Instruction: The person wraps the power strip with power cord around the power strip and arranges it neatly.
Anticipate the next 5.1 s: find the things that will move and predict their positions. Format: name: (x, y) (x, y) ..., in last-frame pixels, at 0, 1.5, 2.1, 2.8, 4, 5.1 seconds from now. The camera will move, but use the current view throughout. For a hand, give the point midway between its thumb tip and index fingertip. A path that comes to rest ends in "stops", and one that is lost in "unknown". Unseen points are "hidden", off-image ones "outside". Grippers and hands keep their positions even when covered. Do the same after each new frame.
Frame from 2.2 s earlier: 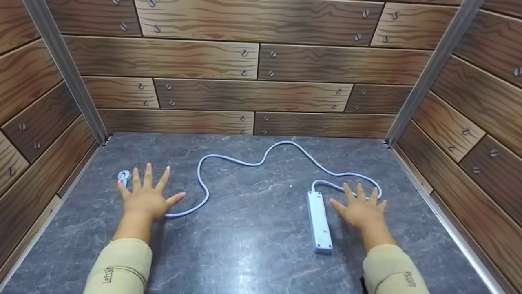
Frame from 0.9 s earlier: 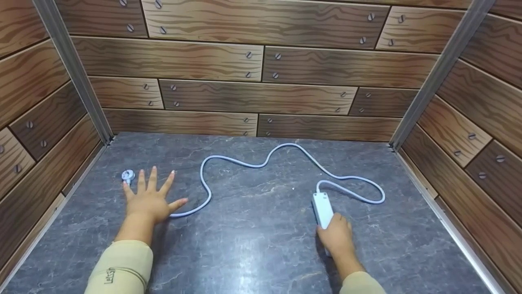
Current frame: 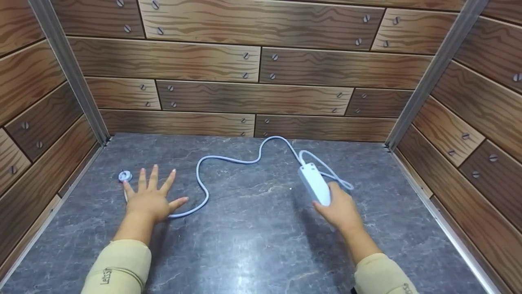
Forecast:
light blue power strip with cord: (316, 185) (270, 200) (265, 199) (277, 183) (291, 207) (285, 212)
left hand: (193, 187) (246, 170) (264, 180) (295, 220) (279, 228) (270, 192)
right hand: (325, 198) (282, 210) (277, 208) (287, 195) (305, 210) (293, 219)

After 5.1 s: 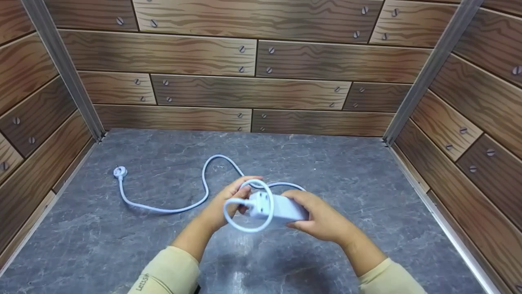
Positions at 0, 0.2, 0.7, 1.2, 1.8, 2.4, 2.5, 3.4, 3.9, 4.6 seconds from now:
light blue power strip with cord: (280, 207) (277, 203) (279, 179) (323, 150) (356, 158) (364, 174) (362, 176) (343, 190) (339, 206) (316, 222)
left hand: (265, 187) (265, 186) (274, 192) (257, 198) (239, 205) (245, 203) (253, 208) (287, 223) (288, 192) (246, 139)
right hand: (289, 215) (285, 208) (292, 188) (330, 163) (363, 169) (373, 185) (373, 188) (357, 198) (338, 203) (317, 221)

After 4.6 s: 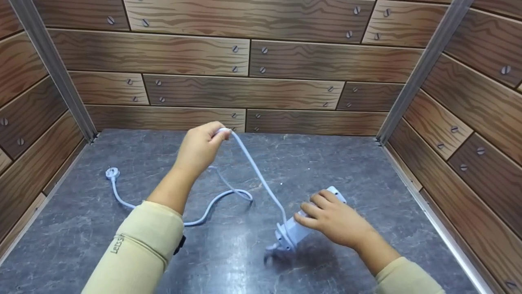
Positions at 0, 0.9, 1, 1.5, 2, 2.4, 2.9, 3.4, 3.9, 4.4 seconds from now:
light blue power strip with cord: (308, 221) (296, 227) (295, 221) (305, 187) (331, 157) (356, 151) (378, 155) (374, 167) (371, 173) (363, 185)
left hand: (238, 140) (209, 160) (210, 164) (224, 182) (232, 191) (222, 190) (212, 195) (219, 190) (227, 211) (232, 189)
right hand: (310, 220) (298, 227) (298, 223) (307, 194) (336, 167) (361, 161) (382, 165) (381, 177) (381, 184) (375, 197)

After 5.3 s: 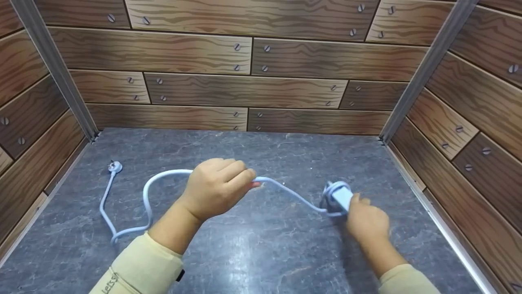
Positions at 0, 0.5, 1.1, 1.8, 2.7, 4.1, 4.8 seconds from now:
light blue power strip with cord: (345, 200) (339, 211) (327, 223) (300, 241) (318, 192) (344, 184) (349, 186)
left hand: (264, 181) (247, 157) (225, 138) (199, 149) (237, 198) (246, 211) (230, 207)
right hand: (361, 205) (347, 211) (332, 222) (309, 240) (323, 200) (353, 193) (361, 193)

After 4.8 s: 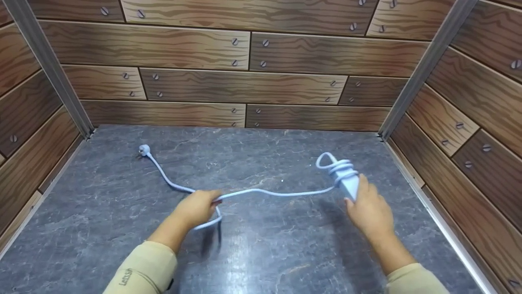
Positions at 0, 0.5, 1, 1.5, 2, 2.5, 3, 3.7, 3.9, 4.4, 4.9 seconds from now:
light blue power strip with cord: (349, 184) (360, 185) (392, 189) (376, 191) (378, 194) (372, 192) (365, 189) (376, 184) (373, 185) (361, 192) (346, 201)
left hand: (229, 205) (191, 192) (136, 174) (141, 119) (191, 161) (231, 194) (270, 216) (245, 214) (240, 210) (251, 201) (262, 185)
right hand: (360, 190) (371, 188) (396, 191) (386, 193) (386, 197) (381, 196) (373, 192) (386, 191) (383, 196) (372, 204) (359, 205)

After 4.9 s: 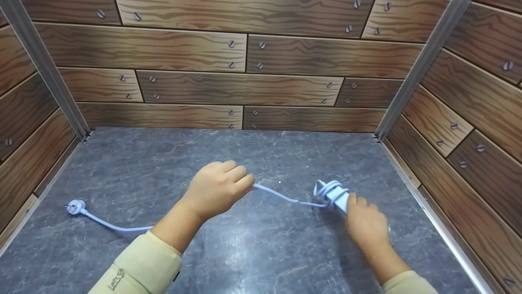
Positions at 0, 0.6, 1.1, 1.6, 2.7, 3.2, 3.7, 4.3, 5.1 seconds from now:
light blue power strip with cord: (343, 202) (330, 214) (308, 218) (287, 232) (296, 234) (287, 246) (296, 216) (328, 160) (337, 157)
left hand: (259, 186) (275, 161) (255, 135) (252, 136) (277, 124) (247, 128) (244, 166) (255, 203) (263, 236)
right hand: (356, 206) (334, 208) (308, 217) (292, 231) (303, 239) (293, 244) (304, 223) (332, 170) (350, 162)

